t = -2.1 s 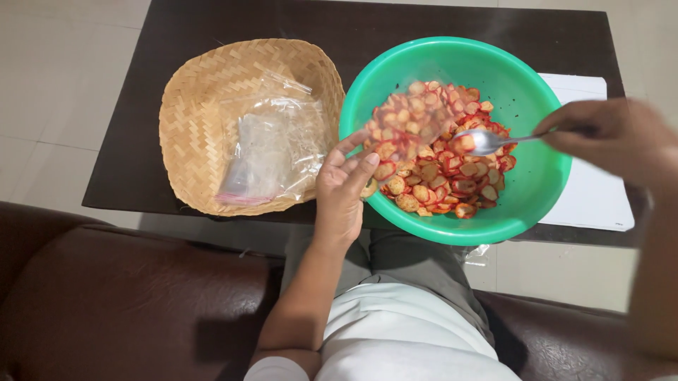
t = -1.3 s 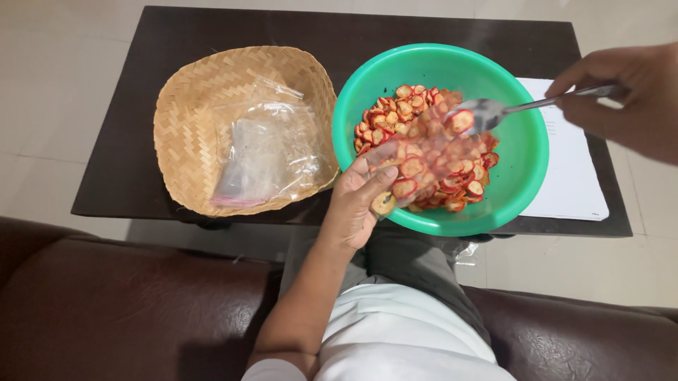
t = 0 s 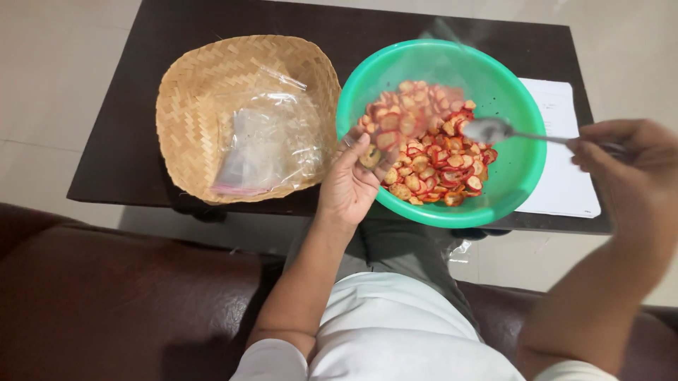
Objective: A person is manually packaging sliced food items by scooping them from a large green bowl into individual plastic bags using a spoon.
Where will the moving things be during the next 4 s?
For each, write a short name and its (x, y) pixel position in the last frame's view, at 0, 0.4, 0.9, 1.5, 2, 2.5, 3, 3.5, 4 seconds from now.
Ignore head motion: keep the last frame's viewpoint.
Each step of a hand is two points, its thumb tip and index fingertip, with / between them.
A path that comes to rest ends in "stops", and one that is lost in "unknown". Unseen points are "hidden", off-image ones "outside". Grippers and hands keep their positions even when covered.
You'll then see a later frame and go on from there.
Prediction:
metal spoon: (524, 135) (503, 163) (488, 165) (490, 151) (472, 154) (466, 156) (466, 152) (450, 145) (448, 142)
clear plastic bag with red-edged slices: (408, 101) (392, 83) (422, 72) (429, 85) (429, 85) (428, 85) (419, 85) stops
left hand: (367, 137)/(360, 129) (370, 117)/(365, 93) (382, 107)/(375, 87) (382, 118)/(376, 98) (380, 119)/(374, 100) (380, 120)/(375, 101) (374, 117)/(367, 101) (370, 117)/(363, 100) (368, 117)/(360, 100)
right hand: (573, 141)/(585, 131) (528, 148)/(527, 153) (537, 153)/(527, 159) (534, 150)/(525, 152) (506, 149)/(500, 151) (498, 141)/(487, 148) (515, 133)/(501, 142) (485, 127)/(476, 133) (485, 125)/(476, 132)

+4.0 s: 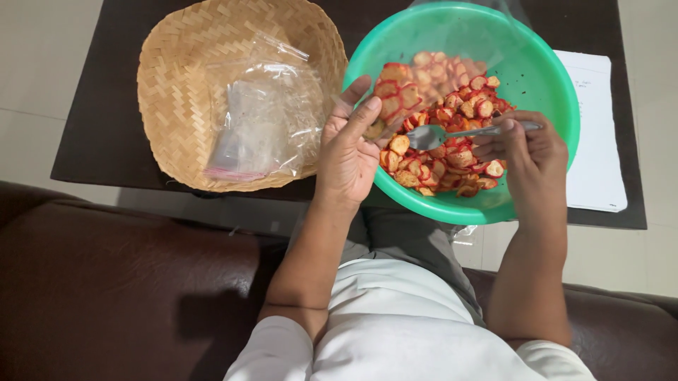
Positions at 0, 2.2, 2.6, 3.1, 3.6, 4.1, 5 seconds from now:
metal spoon: (464, 133) hidden (540, 60) (495, 78) (508, 121) (516, 148) (492, 145)
clear plastic bag with red-edged slices: (432, 70) (452, 102) (456, 91) (450, 91) (425, 80) (435, 83) (429, 77)
left hand: (374, 104)/(366, 82) (401, 118)/(398, 98) (413, 125)/(411, 91) (417, 130)/(413, 106) (396, 111)/(387, 90) (401, 119)/(387, 91) (394, 116)/(382, 86)

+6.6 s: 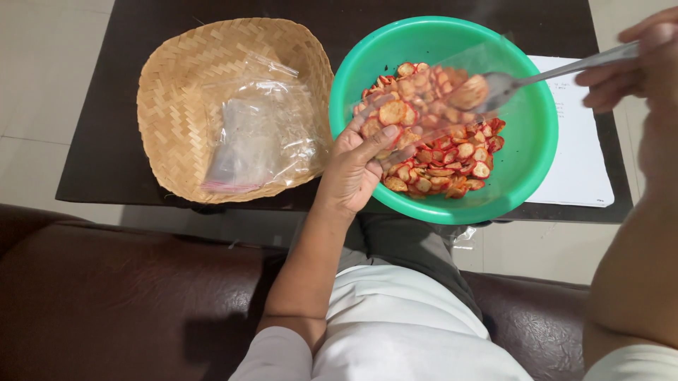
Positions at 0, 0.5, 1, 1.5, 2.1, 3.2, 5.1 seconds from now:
metal spoon: (540, 76) (516, 80) (503, 113) (492, 138) (477, 140) (458, 138) hidden
clear plastic bag with red-edged slices: (432, 101) (423, 90) (416, 87) (419, 91) (416, 89) (413, 86) (405, 85)
left hand: (393, 131)/(388, 97) (389, 130)/(383, 90) (374, 123)/(366, 97) (378, 126)/(369, 95) (378, 126)/(369, 94) (373, 123)/(364, 92) (369, 123)/(368, 94)
right hand: (654, 24)/(625, 42) (632, 29)/(599, 46) unknown

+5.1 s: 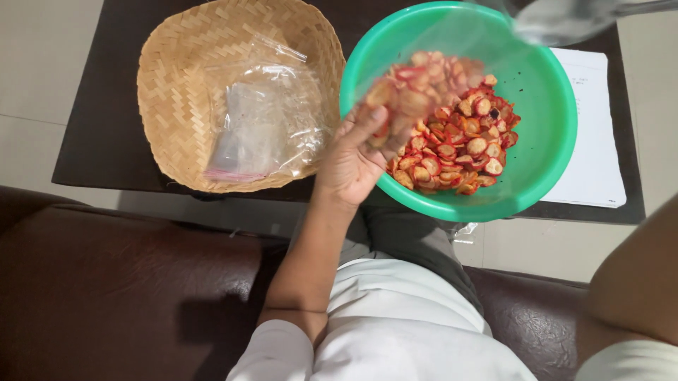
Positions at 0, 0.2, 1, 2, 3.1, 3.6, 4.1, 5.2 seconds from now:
metal spoon: hidden (597, 63) (501, 135) (510, 142) hidden (578, 67) (582, 93) (461, 156)
clear plastic bag with red-edged slices: (422, 76) (409, 74) (440, 86) (441, 87) (435, 88) (449, 90) (421, 88) (402, 86)
left hand: (382, 115)/(381, 84) (377, 111)/(375, 72) (400, 120)/(387, 84) (401, 121)/(388, 83) (400, 119)/(383, 83) (409, 123)/(399, 87) (383, 120)/(374, 86) (364, 105)/(362, 81)

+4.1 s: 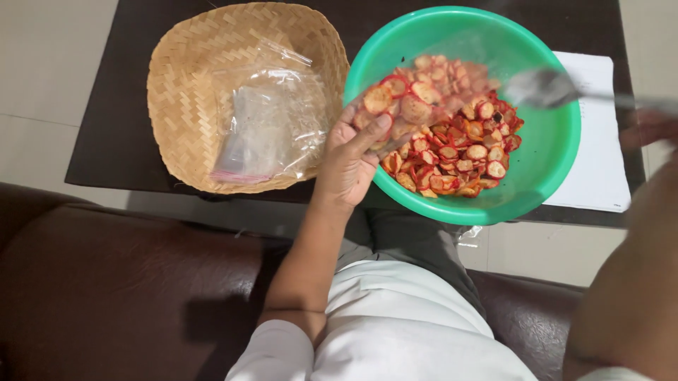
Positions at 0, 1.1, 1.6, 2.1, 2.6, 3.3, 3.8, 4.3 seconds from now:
metal spoon: (588, 95) (465, 158) (459, 88) (537, 162) (502, 136) (489, 124) (428, 166) (492, 130)
clear plastic bag with red-edged slices: (426, 90) (407, 88) (437, 78) (442, 72) (443, 71) stops
left hand: (388, 122)/(379, 88) (369, 107)/(367, 83) (397, 107)/(400, 81) (402, 101)/(403, 77) stops
right hand: (674, 122)/(630, 123) (510, 162)/(514, 155) (479, 90)/(478, 92) (588, 184)/(558, 161) (549, 172)/(526, 146) (514, 145)/(501, 134) (470, 185)/(457, 178) (525, 145)/(516, 138)

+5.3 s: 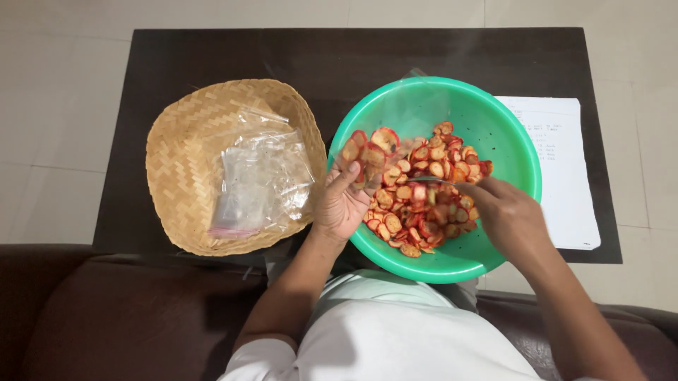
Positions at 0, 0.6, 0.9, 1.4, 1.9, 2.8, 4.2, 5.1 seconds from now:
metal spoon: (436, 181) (433, 203) (456, 182) (430, 117) (397, 185) (458, 198) (479, 196) (463, 188)
right hand: (482, 199)/(461, 188) (472, 217)/(455, 212) (490, 200)/(472, 190) (459, 115)/(450, 116) (438, 185)/(418, 187) (501, 219)/(475, 200) (525, 222)/(502, 210) (489, 198)/(486, 187)

